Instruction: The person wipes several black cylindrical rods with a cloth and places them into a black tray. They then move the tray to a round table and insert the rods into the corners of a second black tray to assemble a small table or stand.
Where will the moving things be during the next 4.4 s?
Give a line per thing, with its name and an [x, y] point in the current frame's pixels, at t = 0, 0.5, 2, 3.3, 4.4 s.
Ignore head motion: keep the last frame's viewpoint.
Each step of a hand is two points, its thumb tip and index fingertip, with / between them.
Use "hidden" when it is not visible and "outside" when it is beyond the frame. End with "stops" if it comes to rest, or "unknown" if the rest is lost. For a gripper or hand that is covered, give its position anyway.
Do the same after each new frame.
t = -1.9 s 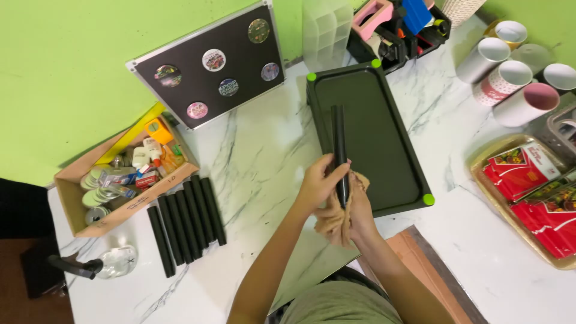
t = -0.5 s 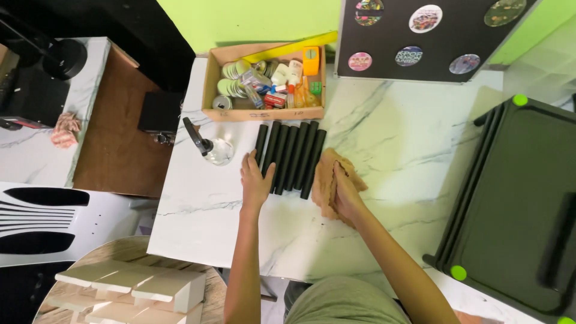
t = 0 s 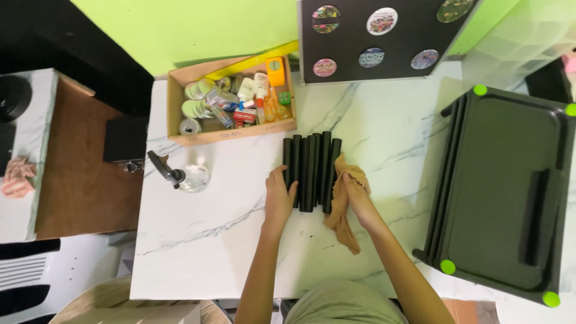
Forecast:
tan cloth: [343, 200] [368, 205] [462, 177] [492, 292] [412, 227]
black cylindrical rod: [332, 174] [347, 181] [432, 223] [526, 230] [553, 221]
black cylindrical rod: [324, 168] [337, 176] [337, 176] [337, 176] [354, 175]
black cylindrical rod: [316, 169] [352, 175] stops
black cylindrical rod: [310, 174] [328, 174] stops
black cylindrical rod: [303, 175] [319, 178] stops
black cylindrical rod: [296, 167] [309, 177] stops
black cylindrical rod: [287, 168] [298, 164] [303, 176] stops
left hand: [295, 183]/[284, 166] [308, 179]/[296, 164] [415, 273]/[424, 225] [549, 253]/[532, 246] [380, 196]/[375, 185]
right hand: [348, 175]/[337, 174] [366, 184]/[362, 199] [483, 164]/[474, 158] [551, 272]/[518, 259] [420, 246]/[416, 224]

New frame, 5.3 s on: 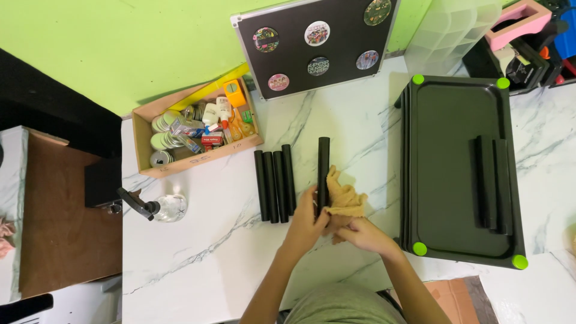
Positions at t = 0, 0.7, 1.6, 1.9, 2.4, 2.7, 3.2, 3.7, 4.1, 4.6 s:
tan cloth: [345, 200] [386, 174] [361, 208] [398, 219] [415, 233] [420, 250] [383, 227] [357, 204] [374, 175] [382, 172]
black cylindrical rod: [323, 177] [375, 212] [377, 170] [402, 174] [427, 158] [465, 184] [480, 190] stops
black cylindrical rod: [317, 174] [317, 174] [317, 174] [317, 174] [317, 174] [317, 174] [317, 174] [336, 187] [368, 217] [381, 221]
left hand: [324, 209]/[316, 186] [370, 252]/[366, 210] [374, 229]/[355, 189] [398, 207]/[396, 178] [445, 154]/[432, 145] [488, 178]/[462, 143] [387, 170]/[385, 160] [339, 196]/[324, 170] [372, 228]/[364, 201] [372, 268]/[371, 203]
right hand: [337, 230]/[328, 232] [404, 156]/[392, 154] [380, 197]/[369, 187] [407, 204]/[388, 217] [437, 229]/[420, 218] [441, 235]/[418, 225] [404, 217]/[383, 208] [362, 208]/[352, 203] [378, 168]/[373, 163] [402, 161]/[387, 157]

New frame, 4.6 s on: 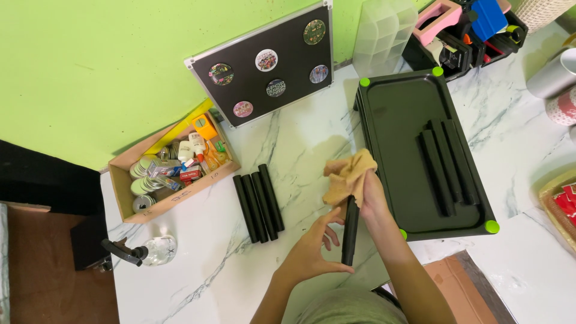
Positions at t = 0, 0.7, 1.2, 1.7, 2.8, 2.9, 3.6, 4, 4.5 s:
tan cloth: [349, 176] [345, 216] [385, 217] [406, 238] [328, 232] [322, 227] [307, 185] [318, 172] [336, 172]
black cylindrical rod: [351, 225] [346, 169] [359, 175] [386, 166] [424, 160] stops
black cylindrical rod: [272, 198] [272, 198] [272, 198] [272, 198] [271, 193] [272, 193] [316, 203] [326, 210] [317, 195]
left hand: [352, 273]/[339, 210] [357, 226]/[332, 189] [368, 205]/[370, 191] [401, 156]/[384, 141] [288, 212]/[271, 194] [290, 215]/[273, 193] [316, 225]/[305, 209] [326, 232]/[316, 213] [308, 219]/[304, 208]
right hand: [364, 162]/[350, 161] [352, 202]/[339, 195] [385, 204]/[372, 198] [409, 231]/[396, 223] [329, 224]/[317, 220] [326, 222]/[315, 220] [311, 176]/[310, 171] [319, 162]/[323, 166] [343, 163]/[353, 162]

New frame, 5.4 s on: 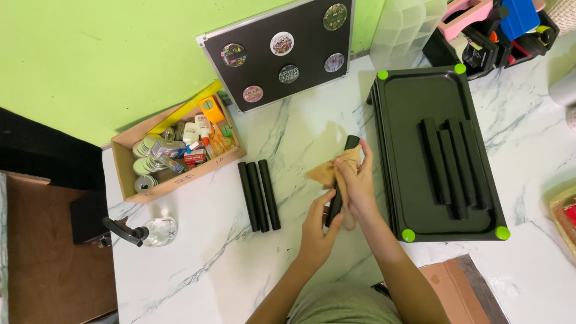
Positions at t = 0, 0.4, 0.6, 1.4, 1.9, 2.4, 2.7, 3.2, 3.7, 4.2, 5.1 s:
tan cloth: [335, 171] [347, 187] [341, 210] [409, 209] [413, 214] [330, 213] [313, 204] [311, 190] [338, 182] [329, 182] [338, 202]
black cylindrical rod: [341, 183] [350, 183] [342, 161] [383, 149] [420, 172] stops
black cylindrical rod: [269, 194] [269, 194] [269, 194] [269, 194] [269, 194] [271, 183] [272, 188] [306, 184] [347, 206] [332, 197] [341, 213]
black cylindrical rod: [258, 196] [258, 196] [258, 196] [258, 196] [258, 196] [258, 196] [256, 198] [324, 191] stops
left hand: [339, 215]/[331, 192] [357, 239]/[334, 190] [352, 216]/[325, 172] [390, 156]/[391, 152] [423, 183]/[407, 144] [295, 195]/[283, 183] [286, 213]/[269, 194] [318, 228]/[308, 203] [343, 238]/[343, 201] [343, 228]/[330, 202] [326, 185]/[323, 177]
right hand: [340, 162]/[359, 142] [345, 173]/[340, 164] [342, 188]/[335, 178] [400, 200]/[415, 193] [408, 212]/[434, 199] [351, 186]/[329, 184] [331, 184]/[312, 181] [301, 194]/[316, 160] [360, 153]/[347, 149] [320, 190]/[326, 163] [333, 199]/[335, 185]

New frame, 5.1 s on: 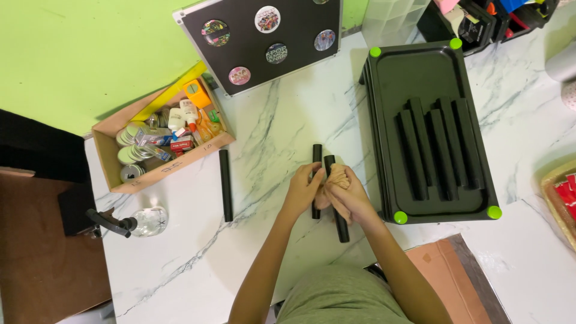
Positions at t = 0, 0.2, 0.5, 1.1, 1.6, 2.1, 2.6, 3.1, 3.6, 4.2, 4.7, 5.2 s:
tan cloth: [334, 187] [337, 194] [353, 195] [404, 197] [383, 200] [329, 186] [313, 170] [325, 161] [338, 159] [351, 187] [414, 176] [424, 169]
black cylindrical rod: [337, 199] [344, 199] [338, 158] [394, 151] stops
black cylindrical rod: [317, 181] [317, 181] [317, 181] [317, 181] [317, 181] [296, 180] [315, 184] [325, 186] [338, 187] [357, 139] [409, 155] [414, 147]
left hand: [321, 171]/[318, 163] [334, 164]/[333, 163] [334, 123]/[328, 123] [411, 152]/[390, 110] [368, 156]/[361, 131] [300, 202]/[288, 188] [320, 206]/[313, 189] [313, 208]/[329, 206] [341, 239]/[332, 200] [359, 212]/[331, 160] [401, 211]/[403, 158] [412, 208]/[411, 171]
right hand: [329, 184]/[330, 170] [337, 184]/[331, 164] [344, 196]/[350, 167] [412, 176]/[421, 170] [376, 193]/[389, 179] [356, 173]/[335, 166] [311, 162]/[331, 142] [344, 138]/[330, 136] [353, 137]/[340, 129] [355, 177]/[352, 161] [406, 173]/[418, 174] [415, 170]/[435, 158]

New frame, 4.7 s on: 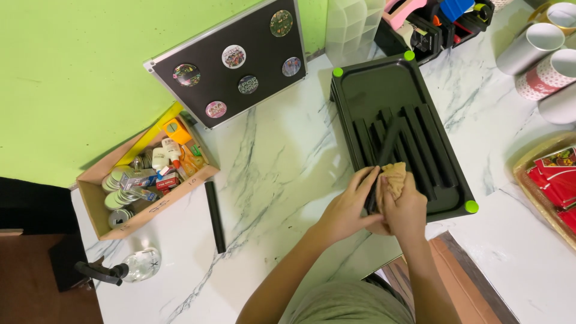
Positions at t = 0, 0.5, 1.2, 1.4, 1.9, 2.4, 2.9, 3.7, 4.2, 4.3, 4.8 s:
tan cloth: [392, 183] [398, 175] [375, 191] [372, 194] [319, 206] [273, 226] [267, 208] [305, 187] [328, 205] [343, 205] [409, 242]
black cylindrical rod: [384, 163] [389, 155] [400, 153] [388, 164] stops
black cylindrical rod: [215, 217] [215, 217] [215, 217] [215, 217] [215, 217] [210, 223] [268, 206] [307, 206] [332, 201] [348, 205] [397, 180]
left hand: [383, 220]/[376, 168] [393, 215]/[387, 179] [379, 227]/[389, 201] [375, 229]/[388, 207] [324, 234]/[321, 206] [221, 245]/[200, 237] [280, 232]/[261, 217] [291, 235]/[308, 227] [337, 245]/[310, 222] [357, 260]/[308, 211] [433, 264]/[388, 203]
right hand: [383, 181]/[396, 181] [390, 178]/[407, 164] [364, 198]/[382, 169] [362, 200]/[376, 173] [317, 207]/[320, 189] [280, 200]/[265, 204] [262, 207]/[272, 189] [321, 158]/[304, 156] [333, 193]/[326, 178] [349, 193]/[338, 180] [416, 219]/[397, 205]

